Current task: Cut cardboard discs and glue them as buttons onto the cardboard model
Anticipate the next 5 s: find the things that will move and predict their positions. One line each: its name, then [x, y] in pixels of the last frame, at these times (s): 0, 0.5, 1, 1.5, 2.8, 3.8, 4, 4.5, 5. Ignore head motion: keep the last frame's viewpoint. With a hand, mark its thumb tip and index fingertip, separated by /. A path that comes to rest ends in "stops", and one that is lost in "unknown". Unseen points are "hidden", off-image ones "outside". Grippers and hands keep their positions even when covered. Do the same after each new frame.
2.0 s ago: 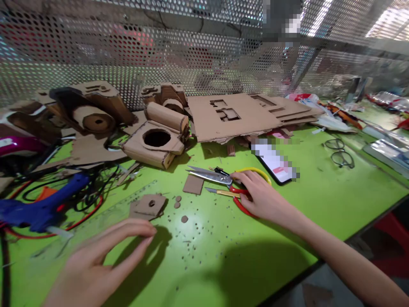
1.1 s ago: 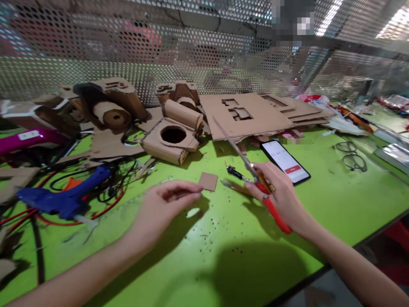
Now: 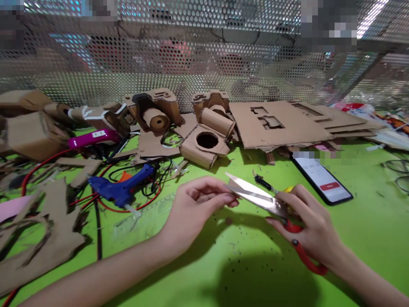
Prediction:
scissors with red and yellow handles: [279, 208] [275, 212] [275, 216] [274, 218] [275, 213] [274, 215] [275, 215] [275, 217] [279, 210]
left hand: [236, 196]/[235, 191] [237, 201]/[240, 195] [241, 202]/[236, 196] [243, 207]/[236, 202] [240, 204]/[233, 201] [236, 205]/[236, 204] [232, 205]/[240, 205] [229, 207]/[238, 212] [235, 205]/[238, 200]
right hand: [271, 213]/[273, 202] [269, 215]/[268, 204] [269, 216]/[266, 207] [268, 216]/[268, 214] [263, 225]/[267, 212] [263, 226]/[266, 218] stops

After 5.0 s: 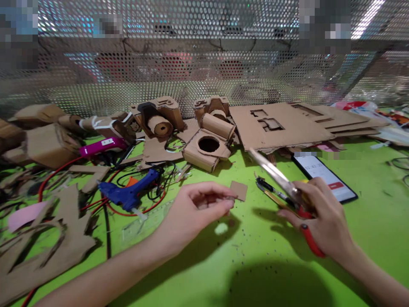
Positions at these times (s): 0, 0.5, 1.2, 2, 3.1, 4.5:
scissors with red and yellow handles: [280, 211] [284, 204] [274, 211] [263, 196] [268, 204] [268, 204]
small cardboard disc: [233, 201] [233, 197] [223, 195] [233, 203] [237, 203] [221, 188]
left hand: [235, 207]/[238, 201] [233, 198]/[237, 193] [221, 191]/[214, 182] [234, 200]/[210, 186] [238, 207]/[239, 213] [222, 187]/[218, 188]

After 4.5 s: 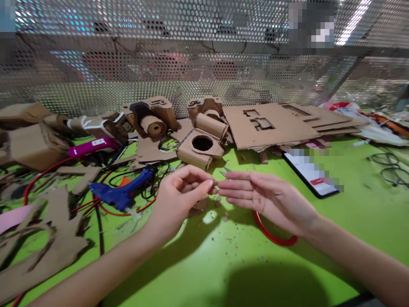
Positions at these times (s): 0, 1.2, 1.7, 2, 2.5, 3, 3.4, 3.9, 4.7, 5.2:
scissors with red and yellow handles: [259, 209] [259, 209] [254, 192] [261, 170] [276, 157] [269, 160] [267, 189] [264, 203] [260, 208] [259, 209]
small cardboard disc: [214, 183] hidden [227, 196] [225, 194] [226, 188] [225, 189] [225, 193] hidden hidden hidden
left hand: [215, 182]/[211, 184] [232, 215]/[240, 222] [227, 193]/[226, 198] [226, 192]/[225, 193] [226, 191]/[228, 192] [227, 192]/[225, 193] [226, 192]/[226, 195] [226, 197]/[223, 192] [227, 204]/[224, 195] [227, 203]/[224, 198]
right hand: [245, 179]/[227, 176] [246, 177]/[243, 186] [271, 209]/[260, 187] [274, 196]/[268, 169] [290, 154]/[264, 162] [288, 156]/[256, 169] [254, 197]/[256, 190] [256, 206]/[261, 195] [253, 211]/[257, 200] [254, 212]/[257, 202]

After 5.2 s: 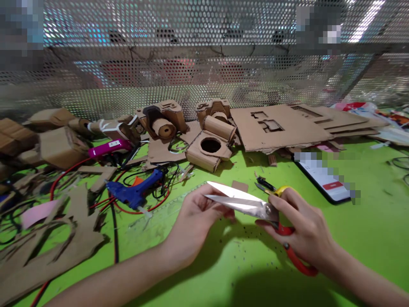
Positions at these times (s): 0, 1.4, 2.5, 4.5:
scissors with red and yellow handles: [270, 212] [267, 210] [276, 192] [284, 200]
left hand: [237, 205]/[234, 200] [237, 204]/[240, 209] [231, 193]/[235, 198] [287, 213]/[258, 205]
right hand: [264, 215]/[267, 206] [256, 222]/[263, 205] [265, 204]/[269, 196] [268, 198]/[222, 219]

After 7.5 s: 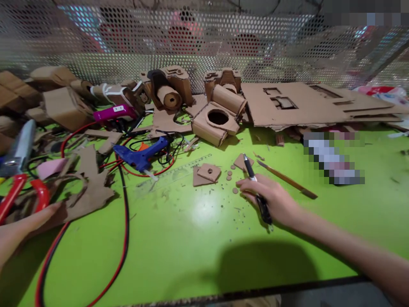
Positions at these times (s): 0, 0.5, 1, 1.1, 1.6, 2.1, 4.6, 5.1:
black pen: [258, 191] [258, 190] [285, 180] [288, 184] [257, 170] [257, 167] [259, 175] [261, 172]
right hand: [245, 194]/[239, 193] [244, 192]/[245, 195] [269, 169]/[251, 165] [260, 175]/[257, 173] [241, 176]/[247, 179] [249, 171]/[255, 179] [245, 178]/[258, 186] [245, 176]/[260, 183]

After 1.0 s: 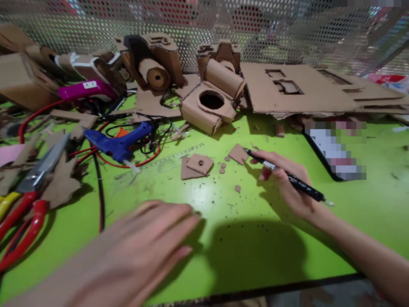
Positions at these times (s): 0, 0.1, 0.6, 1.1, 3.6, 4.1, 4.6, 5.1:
black pen: [289, 177] [290, 181] [255, 164] [255, 160] [256, 169] [259, 166] [277, 174] [279, 174]
left hand: [181, 242]/[194, 227] [216, 217]/[217, 214] [227, 202]/[231, 206] [227, 218]/[235, 206] unknown
right hand: [269, 163]/[248, 157] [258, 169]/[255, 166] [236, 169]/[242, 173] [245, 163]/[251, 173] [240, 172]/[255, 181] [241, 169]/[257, 178] [238, 175]/[254, 185] [240, 171]/[256, 184]

